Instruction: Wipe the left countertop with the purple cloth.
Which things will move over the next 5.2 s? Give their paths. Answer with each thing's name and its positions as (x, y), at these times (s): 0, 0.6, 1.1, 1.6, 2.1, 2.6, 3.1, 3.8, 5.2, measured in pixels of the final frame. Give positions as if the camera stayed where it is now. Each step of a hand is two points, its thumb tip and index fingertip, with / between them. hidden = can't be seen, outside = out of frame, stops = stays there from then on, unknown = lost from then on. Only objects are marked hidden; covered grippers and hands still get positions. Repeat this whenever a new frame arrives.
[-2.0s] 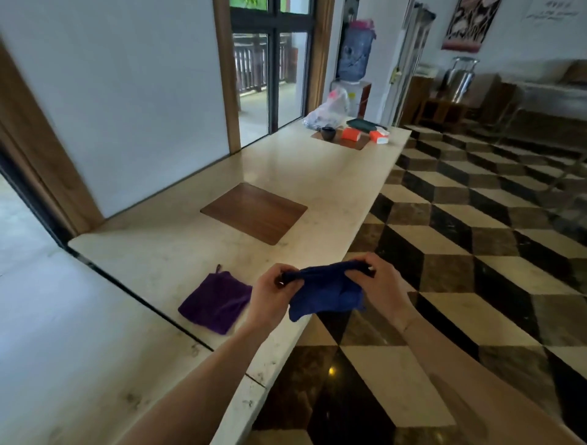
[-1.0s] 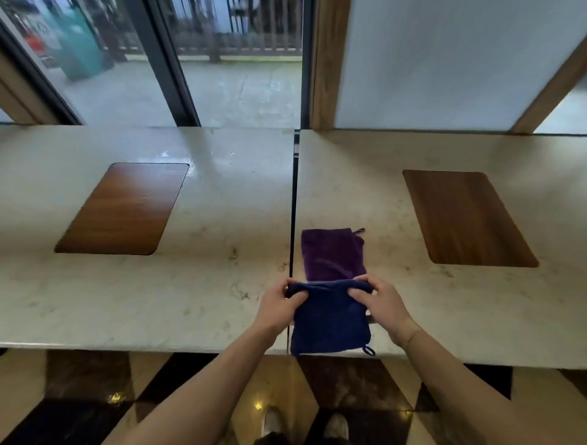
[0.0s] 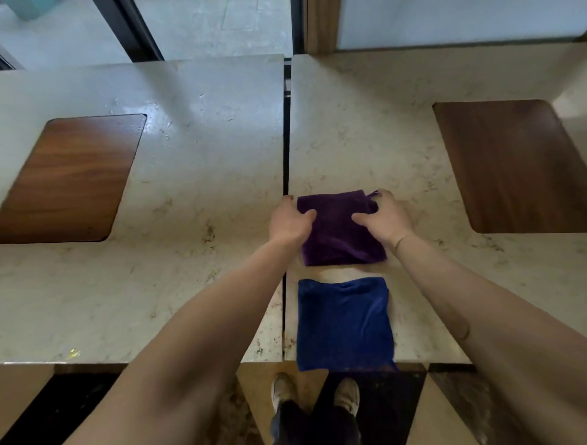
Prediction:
purple cloth: (341, 228) (327, 222) (226, 281) (219, 328) (226, 327) (241, 322) (249, 217) (271, 64) (154, 331)
left hand: (312, 211)/(292, 199) (286, 199)/(285, 188) (173, 253)/(174, 235) (175, 294)/(177, 276) (163, 276)/(166, 260) (76, 207)/(77, 198) (109, 173)/(109, 163) (114, 166)/(109, 161) (87, 182)/(87, 170)
right hand: (352, 214)/(374, 198) (341, 211)/(348, 197) (239, 270)/(261, 224) (235, 313)/(266, 269) (205, 329)/(223, 288) (207, 312)/(230, 277) (219, 208)/(240, 181) (243, 54)/(259, 49) (123, 321)/(142, 285)

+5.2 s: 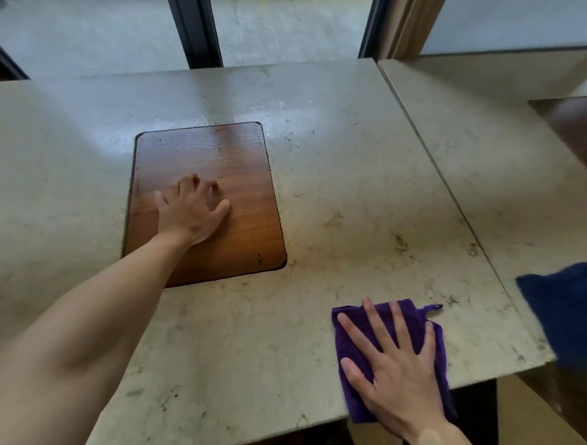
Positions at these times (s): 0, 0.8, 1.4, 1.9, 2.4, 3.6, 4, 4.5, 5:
purple cloth: (391, 360) (298, 78) (285, 130) (332, 326) (292, 355) (238, 76) (208, 106) (222, 231) (213, 413)
left hand: (228, 202)/(214, 188) (230, 220)/(216, 197) (229, 201)/(216, 189) (153, 227)/(143, 214) (78, 192)/(66, 177) (88, 184)/(73, 169) (84, 181)/(68, 168) (84, 185)/(71, 173) (83, 186)/(70, 174)
right hand: (345, 356)/(345, 311) (268, 75)/(270, 61) (261, 140)/(251, 121) (296, 327)/(291, 286) (251, 334)/(261, 296) (207, 71)/(211, 59) (178, 109)/(176, 91) (186, 229)/(191, 199) (179, 389)/(214, 350)

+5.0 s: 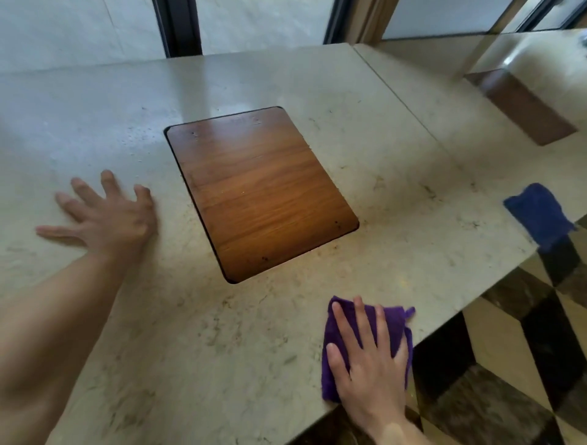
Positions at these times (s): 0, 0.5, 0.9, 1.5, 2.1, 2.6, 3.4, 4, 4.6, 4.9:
purple cloth: (367, 350) (283, 294) (227, 173) (153, 69) (163, 151) (225, 303) (197, 326) (139, 119) (74, 84) (79, 132)
left hand: (139, 188)/(107, 180) (139, 189)/(109, 177) (134, 188)/(104, 173) (143, 199)/(112, 183) (109, 186)/(87, 164) (14, 247)/outside outside outside outside outside
right hand: (328, 344)/(334, 308) (244, 277)/(254, 246) (190, 157)/(196, 134) (118, 67)/(110, 53) (126, 163)/(105, 143) (192, 337)/(169, 307) (147, 313)/(155, 275) (97, 105)/(101, 88) (39, 93)/(29, 72) (35, 144)/(26, 124)

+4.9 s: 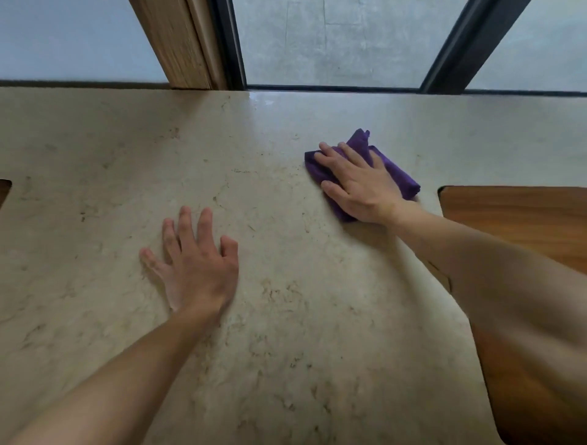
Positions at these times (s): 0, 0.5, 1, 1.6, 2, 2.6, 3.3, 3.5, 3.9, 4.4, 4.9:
purple cloth: (361, 176) (383, 416) outside (332, 393) (323, 217) (275, 123) (263, 399) outside outside outside (263, 218)
left hand: (222, 238)/(203, 211) (200, 251)/(196, 224) (173, 277)/(157, 244) (162, 275)/(157, 235) (166, 278)/(160, 240) (168, 278)/(159, 238) (157, 282)/(153, 236) (123, 315)/(125, 260) (82, 291)/(78, 252) (60, 257)/(60, 227) (57, 259)/(57, 222)
right hand: (323, 180)/(316, 155) (334, 416)/(329, 359) outside (294, 354)/(317, 315) (293, 193)/(305, 168) (246, 124)/(233, 107) (219, 409)/(222, 351) outside outside (194, 432)/(223, 388) (228, 186)/(244, 159)

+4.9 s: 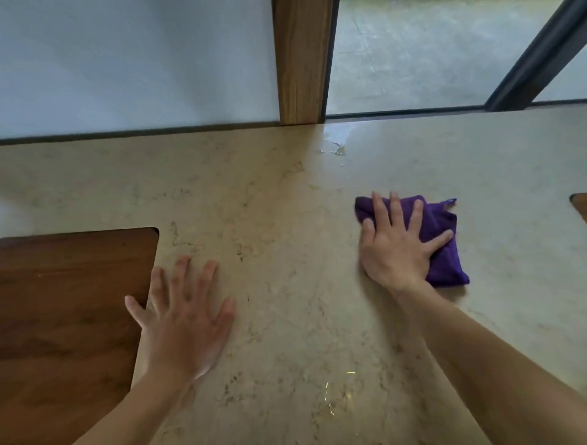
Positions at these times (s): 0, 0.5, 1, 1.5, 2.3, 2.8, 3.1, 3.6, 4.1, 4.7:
purple cloth: (413, 239) (362, 138) (323, 203) outside outside (322, 239) (310, 158) (263, 184) (264, 444) outside
left hand: (228, 301)/(210, 264) (227, 300)/(211, 267) (227, 295)/(209, 260) (186, 319)/(172, 282) (122, 288)/(110, 264) (133, 288)/(112, 262) (132, 289)/(110, 259) (135, 288)/(110, 259) (96, 323)/(91, 287) (32, 392)/(36, 346)
right hand: (371, 211)/(378, 184) (326, 131)/(339, 115) (287, 213)/(283, 187) outside outside (285, 212)/(302, 188) (275, 143)/(293, 128) (228, 191)/(228, 169) outside/(216, 403) outside

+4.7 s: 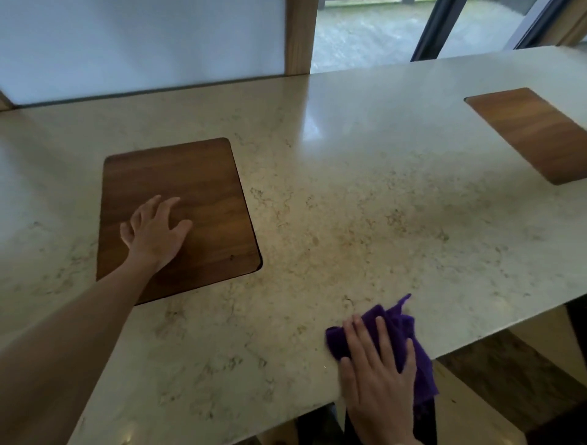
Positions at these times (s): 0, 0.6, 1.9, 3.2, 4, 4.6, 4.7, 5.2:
purple cloth: (385, 353) (319, 259) (250, 133) (326, 390) outside hidden hidden hidden
left hand: (189, 220)/(178, 199) (162, 219)/(153, 201) (163, 222)/(152, 207) (295, 378)/(284, 362) outside unknown
right hand: (345, 353)/(348, 323) (280, 252)/(287, 231) (229, 144)/(219, 134) (315, 398)/(293, 352) outside unknown

